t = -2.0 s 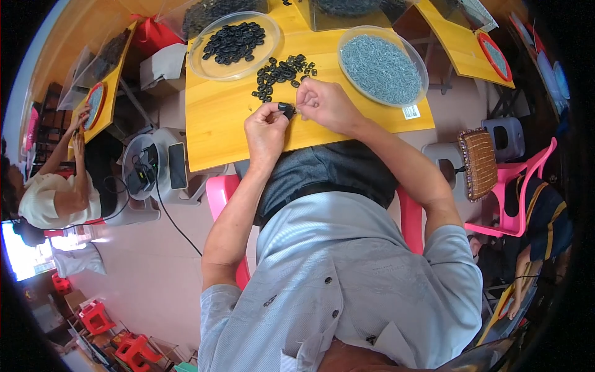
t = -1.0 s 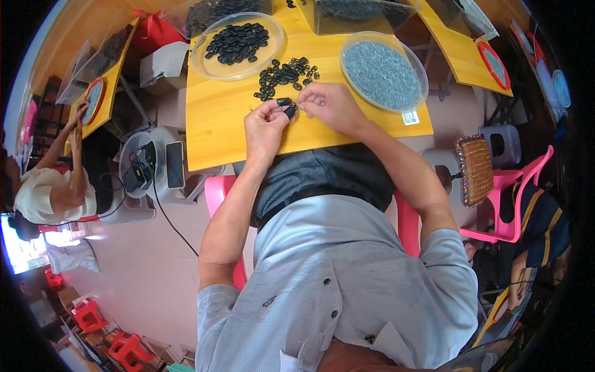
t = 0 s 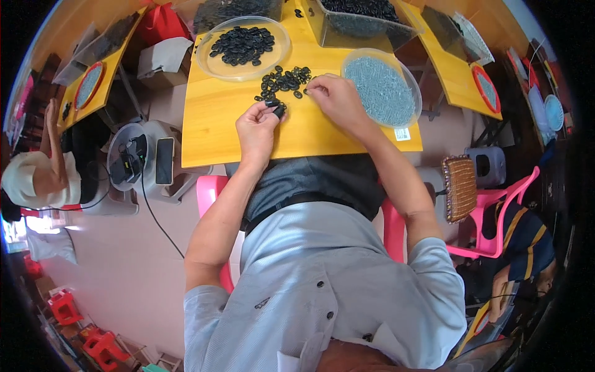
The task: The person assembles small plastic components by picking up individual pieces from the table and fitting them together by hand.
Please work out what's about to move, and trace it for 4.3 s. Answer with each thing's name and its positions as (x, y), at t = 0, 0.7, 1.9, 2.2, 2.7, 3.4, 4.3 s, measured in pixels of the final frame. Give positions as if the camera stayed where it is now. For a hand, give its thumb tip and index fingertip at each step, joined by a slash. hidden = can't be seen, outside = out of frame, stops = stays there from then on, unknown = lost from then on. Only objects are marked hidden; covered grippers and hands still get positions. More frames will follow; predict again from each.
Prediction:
black oval plastic ring piece: (306, 91) (298, 106) (294, 103) stops
right hand: (312, 90)/(312, 88) (302, 105)/(303, 106) (302, 101)/(298, 97) stops

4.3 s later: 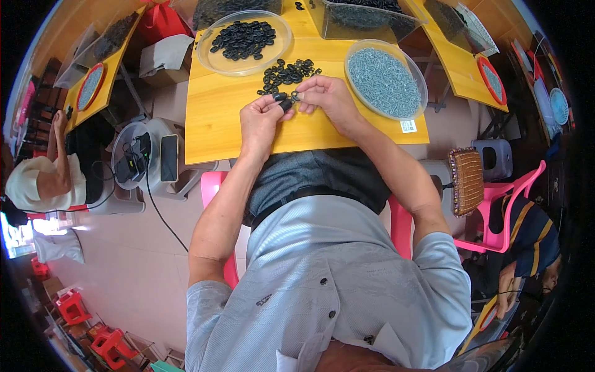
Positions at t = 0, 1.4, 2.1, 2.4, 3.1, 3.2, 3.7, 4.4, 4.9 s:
black oval plastic base piece: (288, 100) (289, 101) (290, 102) (290, 102) (296, 105) (297, 105) (295, 108) (294, 111) (294, 106)
black oval plastic ring piece: (295, 96) (294, 96) (294, 97) (294, 96) (296, 102) (297, 103) (296, 107) (295, 110) (295, 105)
left hand: (283, 104)/(286, 98) (286, 103)/(286, 96) (288, 105)/(288, 98) (287, 105)/(287, 98) (291, 111)/(289, 99) (293, 112)/(290, 98) (292, 117)/(289, 107) (292, 119)/(288, 110) (291, 114)/(287, 103)
right hand: (303, 96)/(299, 93) (302, 97)/(299, 92) (301, 97)/(298, 94) (302, 97)/(298, 93) (303, 101)/(300, 98) (305, 102)/(304, 98) (303, 106)/(304, 102) (299, 109)/(302, 104) (299, 99)/(299, 95)

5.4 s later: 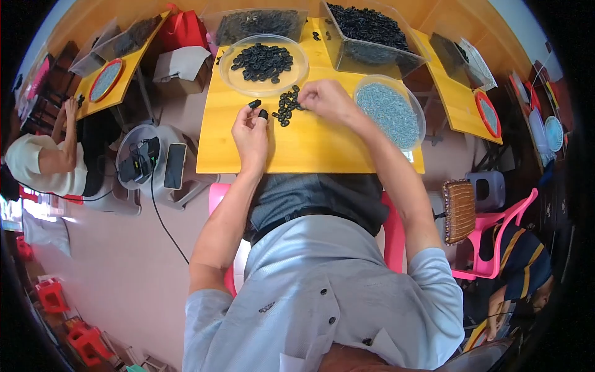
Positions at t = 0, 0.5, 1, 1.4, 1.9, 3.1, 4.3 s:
black oval plastic base piece: hidden (274, 115) (271, 119) (272, 113) (289, 122) stops
left hand: (262, 115)/(260, 106) (261, 116)/(257, 104) (260, 117)/(257, 106) (269, 115)/(269, 109) (285, 124)/(286, 119) stops
right hand: (305, 98)/(300, 97) (281, 114)/(284, 113) (276, 117)/(277, 114) (284, 114)/(284, 113) (297, 120)/(295, 120) (388, 114)/(389, 111) (385, 114)/(384, 109)

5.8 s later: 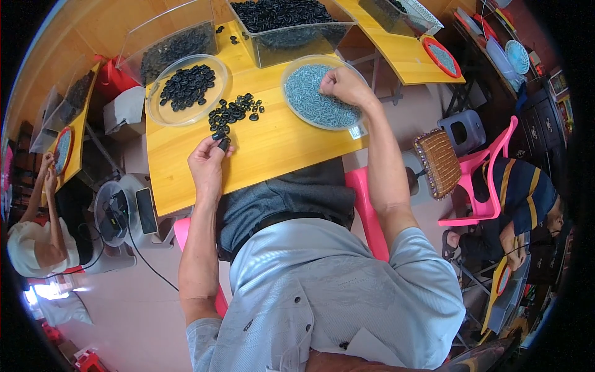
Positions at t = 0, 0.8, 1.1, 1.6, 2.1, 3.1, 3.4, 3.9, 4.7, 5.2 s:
small metal spring pin: hidden hidden hidden hidden hidden (286, 93) (246, 126) (238, 134) (238, 139) hidden
right hand: (325, 91)/(327, 91) (291, 94)/(289, 91) (277, 98)/(276, 90) (332, 94)/(331, 90) (329, 95)/(328, 94) (291, 94)/(292, 94) (256, 124)/(253, 124) (248, 132)/(243, 130) (244, 136)/(245, 136) (243, 130)/(243, 130)

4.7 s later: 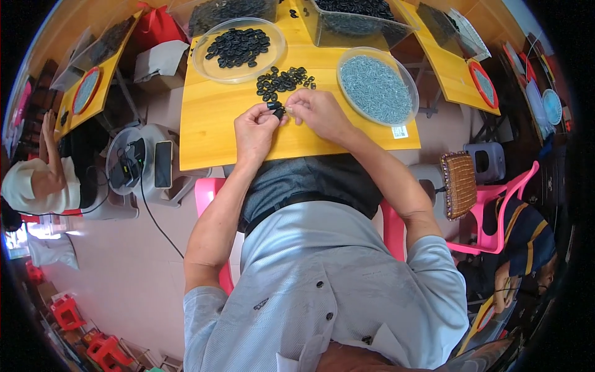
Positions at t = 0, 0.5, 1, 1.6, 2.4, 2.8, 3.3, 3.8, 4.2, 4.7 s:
black oval plastic base piece: (282, 110) (274, 106) (251, 98) (256, 99) (275, 106) stops
black oval plastic ring piece: hidden hidden (266, 108) (268, 109) (288, 104) (280, 99) stops
left hand: (277, 114)/(280, 108) (268, 111)/(271, 105) (248, 102)/(245, 97) (252, 102)/(249, 97) (272, 109)/(272, 102) stops
right hand: (292, 107)/(292, 108) (293, 101)/(292, 102) (281, 98)/(281, 93) (276, 110)/(273, 105) (293, 104)/(288, 101) (290, 99)/(286, 95) stops

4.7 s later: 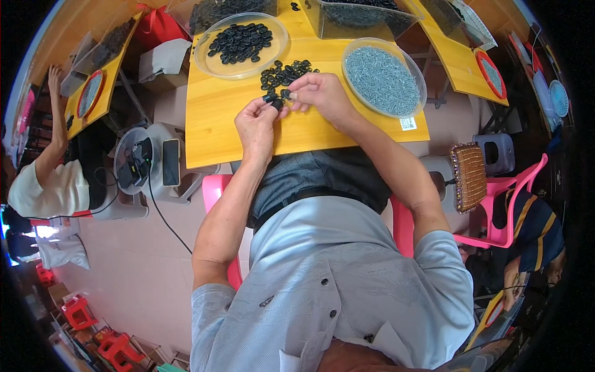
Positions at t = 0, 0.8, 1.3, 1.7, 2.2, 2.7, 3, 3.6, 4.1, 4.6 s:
black oval plastic base piece: (280, 100) (280, 101) (280, 101) (279, 100) (290, 105) (291, 109) (290, 110) (289, 112) hidden hidden
black oval plastic ring piece: (285, 94) (284, 94) (284, 94) (284, 95) (289, 103) (291, 107) (291, 108) (289, 111) hidden hidden
left hand: (276, 104)/(278, 99) (276, 104)/(276, 98) (276, 104)/(277, 99) (276, 104)/(277, 98) (286, 109)/(285, 99) (288, 118)/(287, 106) (287, 119)/(282, 110) (288, 118)/(284, 111) (236, 92)/(238, 89) (245, 93)/(247, 90)
right hand: (294, 95)/(290, 91) (291, 95)/(289, 92) (291, 95)/(288, 93) (290, 96)/(288, 93) (297, 100)/(293, 97) (298, 104)/(299, 100) (296, 108)/(297, 103) (294, 107)/(297, 104) (286, 69)/(284, 69) (322, 61)/(318, 60)

